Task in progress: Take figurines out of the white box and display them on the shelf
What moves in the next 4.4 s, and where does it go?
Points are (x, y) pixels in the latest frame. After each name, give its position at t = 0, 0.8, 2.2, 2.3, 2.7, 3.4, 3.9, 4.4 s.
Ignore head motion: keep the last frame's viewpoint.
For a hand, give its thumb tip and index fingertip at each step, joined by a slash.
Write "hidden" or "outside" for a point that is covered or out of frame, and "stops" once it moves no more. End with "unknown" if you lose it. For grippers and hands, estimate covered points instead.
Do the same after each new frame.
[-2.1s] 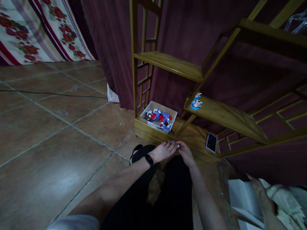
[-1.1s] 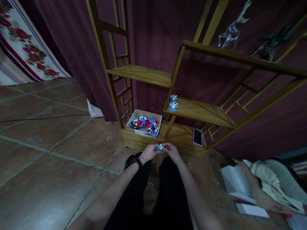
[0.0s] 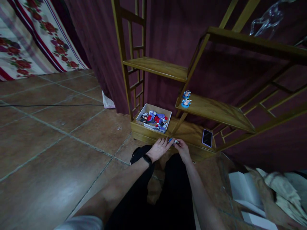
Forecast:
left hand: (167, 147)/(174, 140) (164, 148)/(175, 141) (170, 139)/(170, 139) (170, 139)/(169, 139) (169, 138)/(169, 138) (169, 140)/(168, 139) (169, 140)/(168, 139) (170, 143)/(170, 138)

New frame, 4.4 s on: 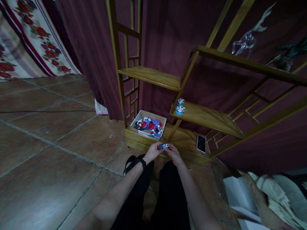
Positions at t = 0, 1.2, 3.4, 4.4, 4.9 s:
cartoon figurine with blue base: (165, 146) (169, 150) hidden (233, 125) (235, 127)
left hand: (165, 151)/(165, 146) (162, 154)/(166, 150) (158, 148)/(160, 148) (159, 149)/(161, 149) (160, 150)/(161, 152)

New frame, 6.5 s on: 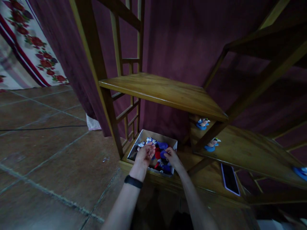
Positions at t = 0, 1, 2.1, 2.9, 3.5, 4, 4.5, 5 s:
purple and white figurine: hidden hidden hidden (158, 146) (169, 150) (169, 148) (168, 148) (166, 149)
round purple figurine base: hidden (137, 141) (139, 141) (147, 143) (162, 149) (164, 149) (163, 150) (162, 151)
left hand: (152, 148)/(152, 144) (139, 143)/(138, 140) (141, 142)/(139, 139) (147, 145)/(147, 143) (164, 149)/(163, 151) (165, 148)/(163, 151) (164, 148)/(163, 152) (162, 149)/(160, 152)
right hand: (165, 154)/(164, 153) (167, 149)/(164, 147) (158, 153)/(153, 149) (161, 144)/(161, 144) (169, 149)/(171, 148) (168, 149)/(170, 146) (167, 149)/(169, 147) (165, 151)/(166, 147)

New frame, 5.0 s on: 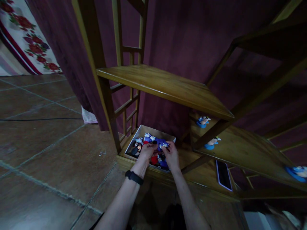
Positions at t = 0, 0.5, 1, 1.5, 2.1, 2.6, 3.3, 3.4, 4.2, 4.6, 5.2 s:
purple and white figurine: (165, 146) (163, 146) (163, 144) (160, 144) (161, 144) (162, 142) (161, 144) (162, 143) (164, 144) (167, 147) (170, 149)
left hand: (160, 145)/(158, 148) (160, 145)/(158, 147) (161, 146)/(159, 147) (161, 146)/(158, 144) (162, 147)/(161, 141) (161, 144)/(161, 138) (161, 146)/(160, 140) (161, 145)/(160, 141) (161, 149)/(162, 145) (161, 151)/(164, 144) (164, 154)/(167, 145)

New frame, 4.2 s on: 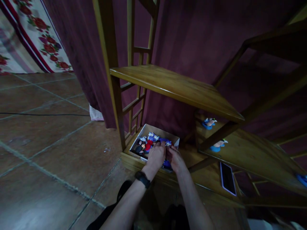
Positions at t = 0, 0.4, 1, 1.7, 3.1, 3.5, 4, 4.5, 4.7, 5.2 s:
purple and white figurine: (168, 144) (171, 146) (174, 149) (175, 150) (165, 146) (165, 146) (167, 148) stops
left hand: (165, 148)/(166, 144) (165, 151)/(168, 144) (168, 153)/(171, 145) (169, 155)/(172, 146) (166, 149)/(163, 147) stops

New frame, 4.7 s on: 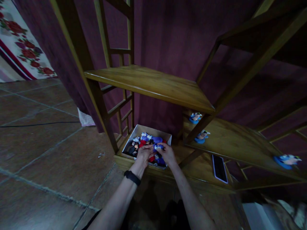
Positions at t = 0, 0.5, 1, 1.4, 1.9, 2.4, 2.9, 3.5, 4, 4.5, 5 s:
left hand: (154, 147)/(154, 146) (153, 146)/(154, 146) (154, 146)/(153, 146) (155, 146)/(154, 148) (154, 147)/(152, 146) (154, 148)/(153, 144) (155, 145)/(155, 138) (156, 144)/(155, 143) (156, 144)/(155, 145) stops

